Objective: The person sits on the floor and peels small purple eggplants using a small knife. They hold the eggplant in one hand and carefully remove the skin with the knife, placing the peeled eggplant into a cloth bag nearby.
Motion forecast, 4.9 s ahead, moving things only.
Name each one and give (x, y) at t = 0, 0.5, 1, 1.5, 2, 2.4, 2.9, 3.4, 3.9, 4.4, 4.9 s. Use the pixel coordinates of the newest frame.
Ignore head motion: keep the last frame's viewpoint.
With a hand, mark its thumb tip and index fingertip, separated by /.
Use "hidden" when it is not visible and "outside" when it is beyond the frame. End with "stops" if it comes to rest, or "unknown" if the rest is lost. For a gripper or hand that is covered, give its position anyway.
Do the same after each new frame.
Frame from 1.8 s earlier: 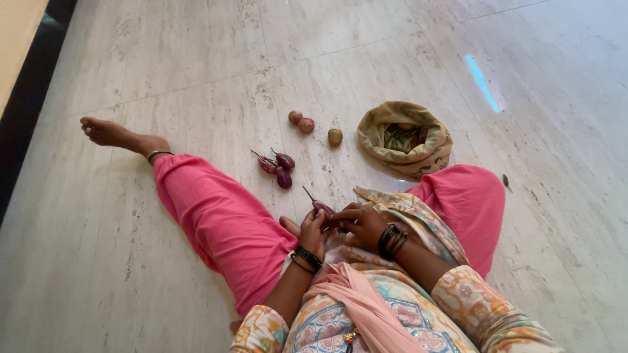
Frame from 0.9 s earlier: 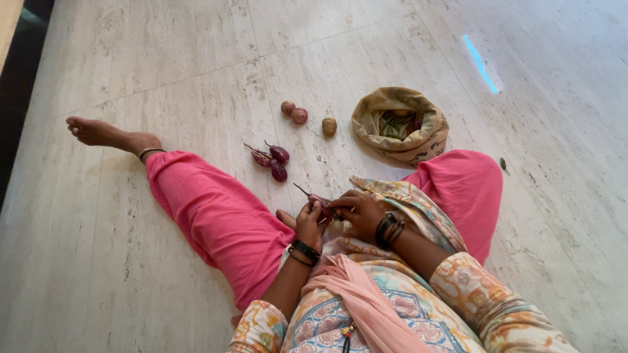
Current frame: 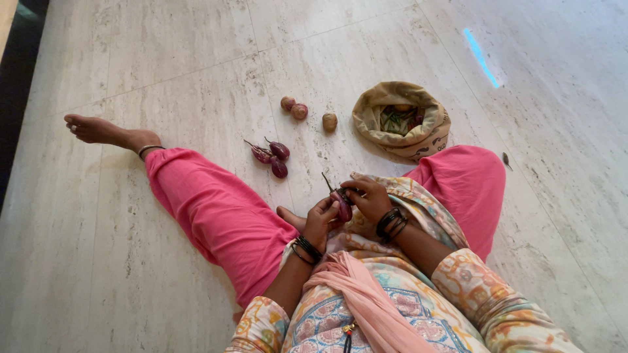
small purple eggplant with stem: (341, 206) (346, 210) (350, 217) (315, 198) (316, 203) (337, 211) (315, 203) (336, 212) (320, 202) (328, 205) (326, 204)
small dark patterned cloth: (346, 195) (350, 190) (350, 187) (333, 202) (327, 209) (337, 200) (327, 217) (337, 198) (326, 213) (334, 198) (333, 203)
left hand: (336, 202)/(341, 198) (342, 209)/(346, 199) (347, 217)/(351, 202) (308, 195)/(312, 192) (314, 200)/(319, 196) (330, 203)/(338, 202) (308, 199)/(315, 196) (330, 203)/(338, 201) (314, 199)/(322, 200) (323, 203)/(329, 198) (322, 201)/(329, 201)
right hand: (349, 194)/(345, 185) (353, 189)/(350, 181) (354, 184)/(351, 175) (334, 200)/(330, 191) (334, 209)/(328, 201) (338, 200)/(334, 192) (334, 218)/(326, 211) (339, 198)/(335, 187) (333, 212)/(324, 204) (336, 199)/(332, 191) (335, 205)/(330, 198)

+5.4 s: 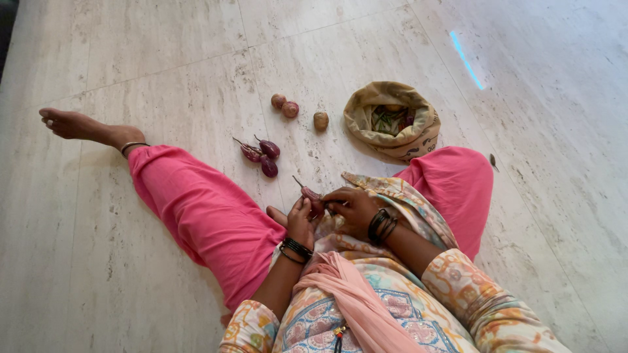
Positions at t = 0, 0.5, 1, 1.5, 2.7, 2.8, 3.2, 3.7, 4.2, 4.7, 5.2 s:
small purple eggplant with stem: (312, 200) (334, 211) (310, 200) (330, 208) (310, 202) (312, 203) (328, 207) (321, 204) (313, 200) (326, 202) (328, 189)
small dark patterned cloth: (327, 208) (335, 199) (321, 214) (332, 199) (326, 210) (325, 211) (330, 197) (330, 208) (328, 217) (336, 196) (339, 188)
left hand: (307, 199)/(313, 196) (328, 204)/(335, 203) (306, 199)/(309, 196) (323, 203)/(329, 202) (306, 198)/(312, 195) (307, 199)/(314, 197) (322, 202)/(330, 200) (318, 200)/(325, 200) (309, 199)/(313, 195) (323, 204)/(328, 193) (314, 215)/(314, 207)
right hand: (331, 206)/(324, 199) (336, 197)/(332, 190) (329, 214)/(321, 206) (335, 199)/(331, 191) (332, 212)/(325, 205) (331, 212)/(324, 206) (335, 199)/(331, 190) (334, 205)/(328, 196) (330, 213)/(323, 207) (331, 200)/(330, 187) (327, 199)/(332, 178)

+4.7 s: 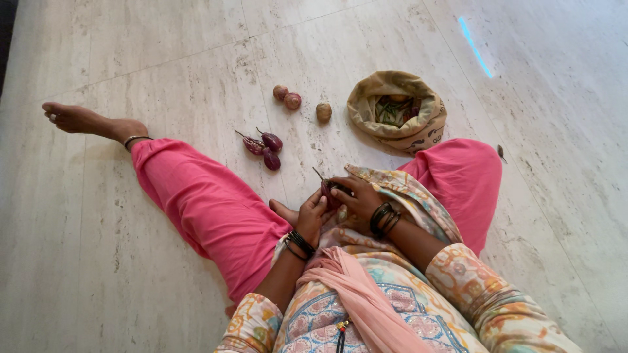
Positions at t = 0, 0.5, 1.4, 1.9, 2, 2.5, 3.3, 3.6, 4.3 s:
small purple eggplant with stem: (329, 194) (331, 181) (332, 185) (329, 186) (329, 185) (332, 183) (333, 190) (331, 191) (330, 184)
small dark patterned cloth: (339, 188) (341, 180) (342, 182) (341, 185) (341, 183) (343, 181) (331, 182) (327, 181) (334, 191)
left hand: (326, 196)/(331, 185) (317, 207)/(316, 199) (343, 234)/(344, 232) (345, 231)/(344, 227) (345, 231)/(343, 226) (352, 236)/(348, 229) (330, 186)/(336, 180) (326, 186)/(331, 181) (326, 182)/(331, 179)

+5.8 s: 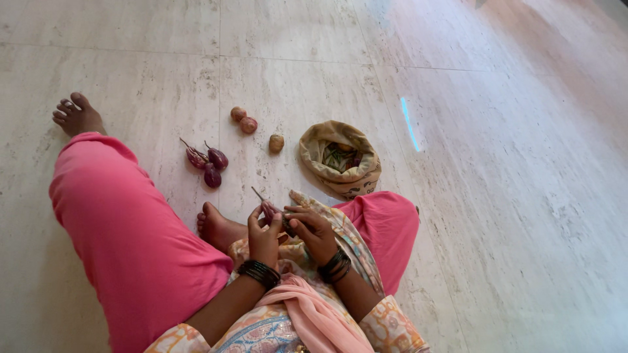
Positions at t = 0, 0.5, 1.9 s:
small purple eggplant with stem: (271, 214) (279, 220) (292, 220)
left hand: (278, 215)/(264, 206) (284, 221)/(273, 210) (298, 226)/(289, 215)

